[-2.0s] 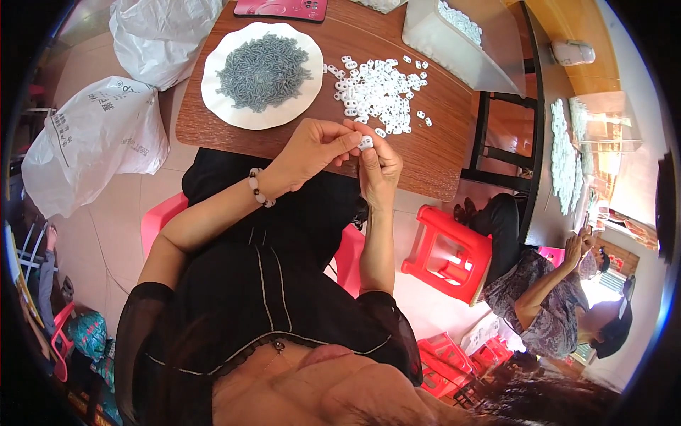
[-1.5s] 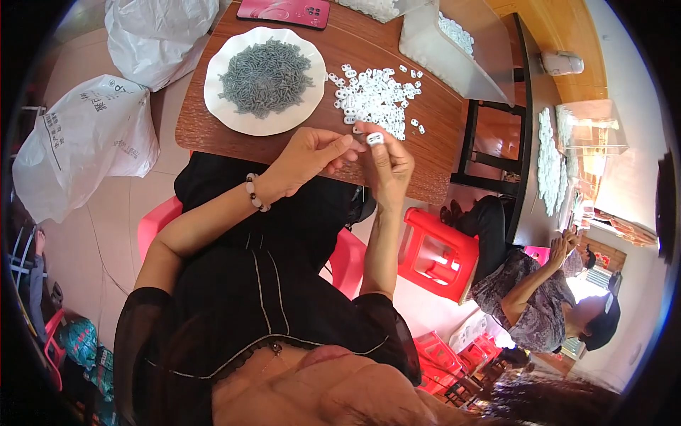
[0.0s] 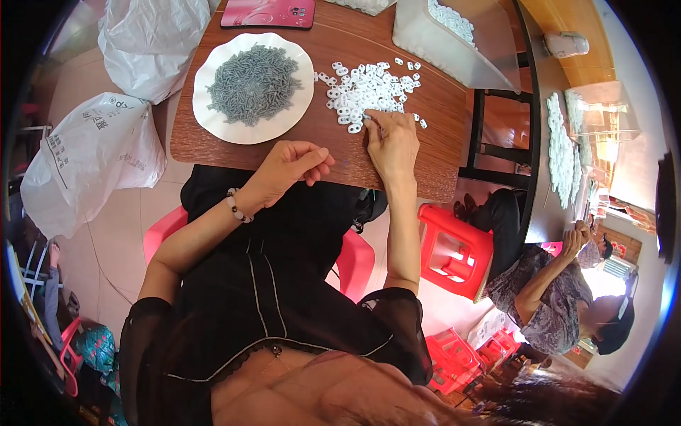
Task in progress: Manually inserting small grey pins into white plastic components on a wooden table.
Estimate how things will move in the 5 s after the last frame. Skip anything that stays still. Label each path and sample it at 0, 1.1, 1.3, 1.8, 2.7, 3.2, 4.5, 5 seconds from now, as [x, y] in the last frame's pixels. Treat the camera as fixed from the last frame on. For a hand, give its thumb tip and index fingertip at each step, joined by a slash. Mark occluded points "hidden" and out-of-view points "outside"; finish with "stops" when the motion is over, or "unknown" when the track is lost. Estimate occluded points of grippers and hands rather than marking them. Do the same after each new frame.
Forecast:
white plastic base piece: hidden hidden hidden [382, 124] [349, 130] [295, 97] [339, 152] [340, 158]
small grey pin: hidden hidden hidden hidden hidden [266, 82] [333, 149] [333, 156]
left hand: [324, 152]/[330, 165] [317, 148]/[325, 158] [318, 147]/[325, 157] [331, 158]/[335, 156] [270, 94]/[268, 89] [266, 76]/[268, 86] [328, 146]/[329, 151] [328, 153]/[328, 157]
right hand: [371, 124]/[371, 117] [360, 112]/[367, 109] [362, 112]/[370, 111] [386, 124]/[391, 123] [355, 133]/[358, 129] [300, 102]/[300, 95] [341, 156]/[341, 150] [346, 160]/[344, 160]

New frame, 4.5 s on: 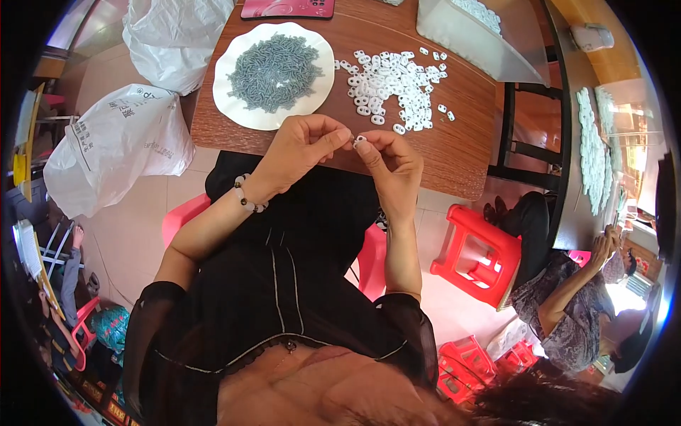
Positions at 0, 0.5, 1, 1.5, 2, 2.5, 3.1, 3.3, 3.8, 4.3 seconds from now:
white plastic base piece: [360, 141] [361, 147] [356, 151] [354, 152] stops
left hand: [347, 133]/[349, 140] [348, 141]/[349, 146] [345, 144]/[343, 149] [345, 146]/[342, 149] [346, 147]/[343, 151] [344, 150]/[343, 153] [342, 141]/[344, 148] [342, 145]/[344, 149] stops
right hand: [362, 144]/[362, 138] [367, 148]/[365, 149] [362, 151]/[359, 155] unknown

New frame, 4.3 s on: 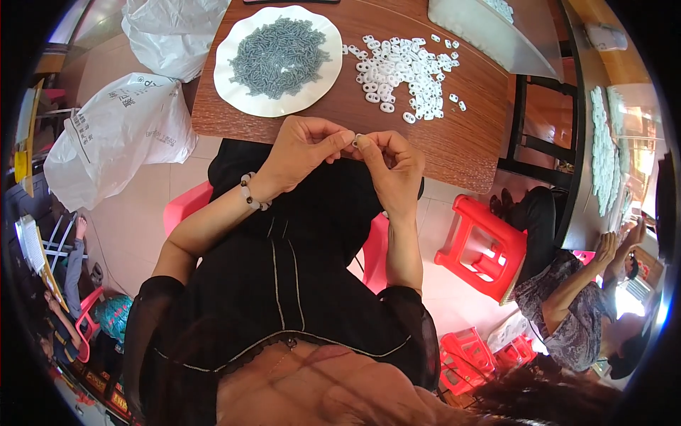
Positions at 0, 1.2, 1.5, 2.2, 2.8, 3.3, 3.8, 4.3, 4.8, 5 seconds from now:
white plastic base piece: [356, 141] [355, 141] [390, 139] [409, 140] [406, 136] [406, 136] [407, 134] [406, 134] [394, 133] [385, 134]
white plastic oval cover: [387, 108] [387, 108] [387, 108] [387, 110] [377, 113] [379, 117] [376, 125] [375, 127] [371, 122] [362, 116]
small grey pin: hidden hidden [384, 133] [405, 133] [402, 129] [402, 129] [403, 127] [402, 127] [390, 126] [381, 128]
left hand: [349, 135]/[353, 141] [344, 133]/[349, 141] [363, 126]/[365, 121] [385, 111]/[385, 105] [375, 119]/[379, 105] [373, 118]/[377, 111] [367, 129]/[376, 121] [374, 133]/[374, 122] [370, 115]/[370, 119] [363, 114]/[365, 113]
right hand: [362, 140]/[362, 144] [361, 142]/[360, 145] [397, 139]/[393, 143] [417, 141]/[412, 143] [414, 136]/[408, 140] [414, 137]/[408, 140] [414, 134]/[408, 137] [413, 134]/[407, 137] [402, 133]/[396, 136] [392, 133]/[387, 137]

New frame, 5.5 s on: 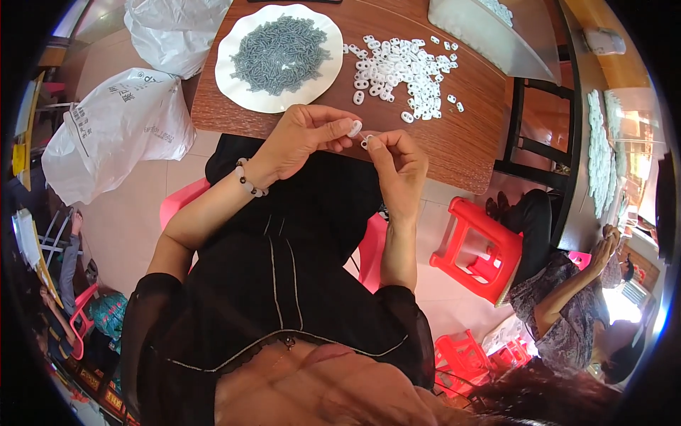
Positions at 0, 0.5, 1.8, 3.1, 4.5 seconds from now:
white plastic base piece: [367, 142] [364, 145] [363, 147] [369, 169] [377, 142]
white plastic oval cover: [354, 128] [355, 130] [360, 141] [366, 164] [376, 139]
left hand: [348, 123]/[358, 122] [348, 125]/[355, 125] [352, 137]/[361, 136] [363, 159]/[366, 169] [370, 136]/[374, 148]
right hand: [372, 140]/[370, 143] [371, 143]/[370, 147] [362, 151]/[369, 147] [366, 182]/[354, 137] [389, 152]/[363, 120]

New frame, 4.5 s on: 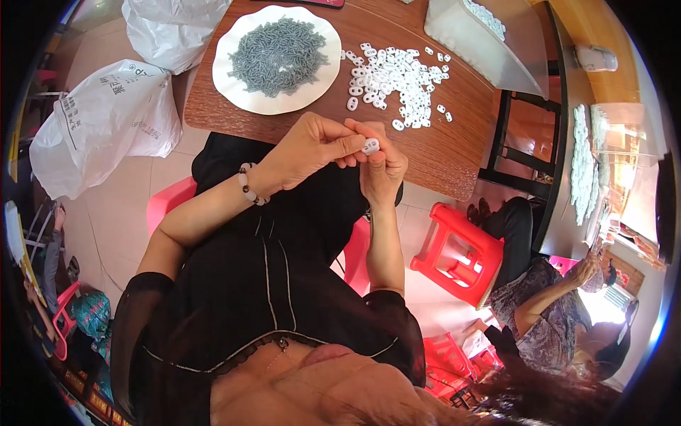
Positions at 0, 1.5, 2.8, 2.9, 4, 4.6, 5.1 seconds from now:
white plastic base piece: hidden hidden [400, 108] [400, 108] [383, 111] [343, 99] [335, 101]
left hand: [364, 141]/[367, 153] [353, 131]/[358, 146] [350, 135]/[352, 146] [350, 137]/[353, 145] [294, 64]/[291, 62] [291, 68]/[288, 64] [287, 73]/[285, 68]
right hand: [382, 158]/[357, 125] [368, 146]/[350, 122] [408, 114]/[411, 110] [407, 113]/[410, 109] [385, 116]/[391, 112] [345, 104]/[351, 99] [337, 106]/[342, 101]

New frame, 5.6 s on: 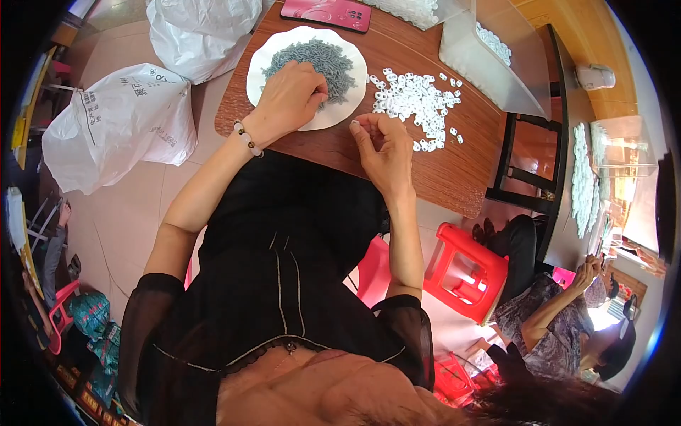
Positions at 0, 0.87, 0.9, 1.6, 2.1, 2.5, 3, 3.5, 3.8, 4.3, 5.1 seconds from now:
white plastic base piece: [354, 122] [336, 91] [335, 91] hidden hidden hidden hidden hidden hidden hidden [382, 153]
small grey pin: hidden [334, 86] [334, 85] hidden hidden [334, 90] [339, 83] [352, 96] [354, 94] [375, 124] [375, 152]
left hand: [322, 97]/[318, 95] [332, 83]/[326, 84] [332, 83]/[327, 84] [333, 84]/[325, 82] [332, 84]/[323, 84] [333, 82]/[325, 96] [335, 82]/[338, 89] [346, 101]/[343, 95] [349, 96]/[347, 88] [372, 122]/[373, 126] [370, 150]/[368, 149]
right hand: [357, 127]/[361, 122] [338, 97]/[341, 93] [337, 98]/[340, 93] [338, 94]/[340, 90] [339, 92]/[339, 88] [341, 94]/[341, 90] [346, 85]/[348, 83] [363, 105]/[364, 101] [369, 114]/[370, 110] [381, 129]/[384, 124] [385, 156]/[384, 150]

